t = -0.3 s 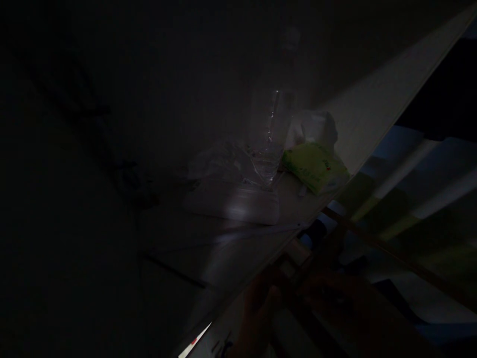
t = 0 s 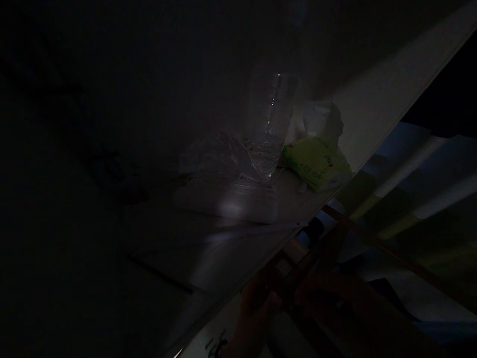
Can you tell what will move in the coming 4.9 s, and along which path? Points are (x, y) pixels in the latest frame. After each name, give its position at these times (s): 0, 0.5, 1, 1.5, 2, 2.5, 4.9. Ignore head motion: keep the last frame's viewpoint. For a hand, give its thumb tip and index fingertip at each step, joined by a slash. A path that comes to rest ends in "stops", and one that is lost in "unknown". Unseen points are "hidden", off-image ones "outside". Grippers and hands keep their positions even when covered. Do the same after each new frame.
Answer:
brown wooden rack frame: (350, 283) (354, 286) (361, 287) (360, 282) (358, 283) (358, 288) (368, 291)
left hand: (279, 294)/(283, 293) (274, 288)/(281, 289) (272, 287)/(280, 289) (271, 285)/(277, 282) (284, 304)/(287, 300) (291, 315)/(292, 308) (288, 311)/(287, 295)
right hand: (307, 302)/(294, 302) (299, 293)/(286, 291) (293, 298)/(283, 299) (295, 300)/(289, 301) (316, 323)/(305, 325) (332, 351)/(315, 338) outside/(342, 336)

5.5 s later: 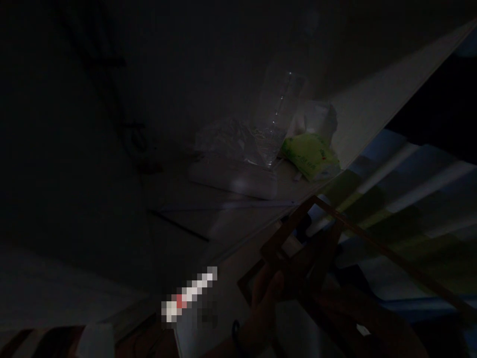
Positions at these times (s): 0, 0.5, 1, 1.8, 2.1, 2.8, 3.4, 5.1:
left hand: (276, 276)/(276, 263) (280, 278)/(280, 263) (288, 281)/(284, 268) (287, 282)/(282, 270) (288, 281)/(285, 274) (287, 282)/(284, 276) (286, 281)/(284, 275) (282, 283)/(277, 268)

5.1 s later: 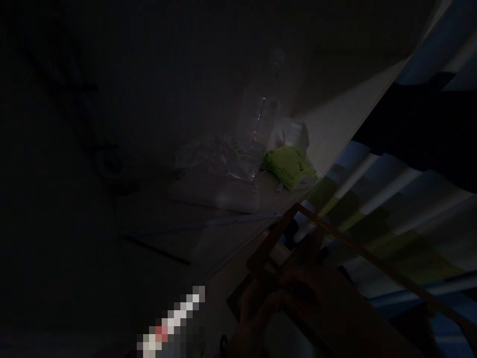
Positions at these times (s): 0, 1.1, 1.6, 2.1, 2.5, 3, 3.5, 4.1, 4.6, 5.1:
small metal hex key: hidden hidden hidden (274, 257) (273, 261) (272, 266) (270, 272) hidden hidden hidden
left hand: (270, 297)/(266, 281) (270, 295)/(264, 278) (262, 295)/(263, 280) (263, 281)/(269, 269) stops
right hand: (285, 291)/(280, 295) (304, 286)/(295, 286) unknown

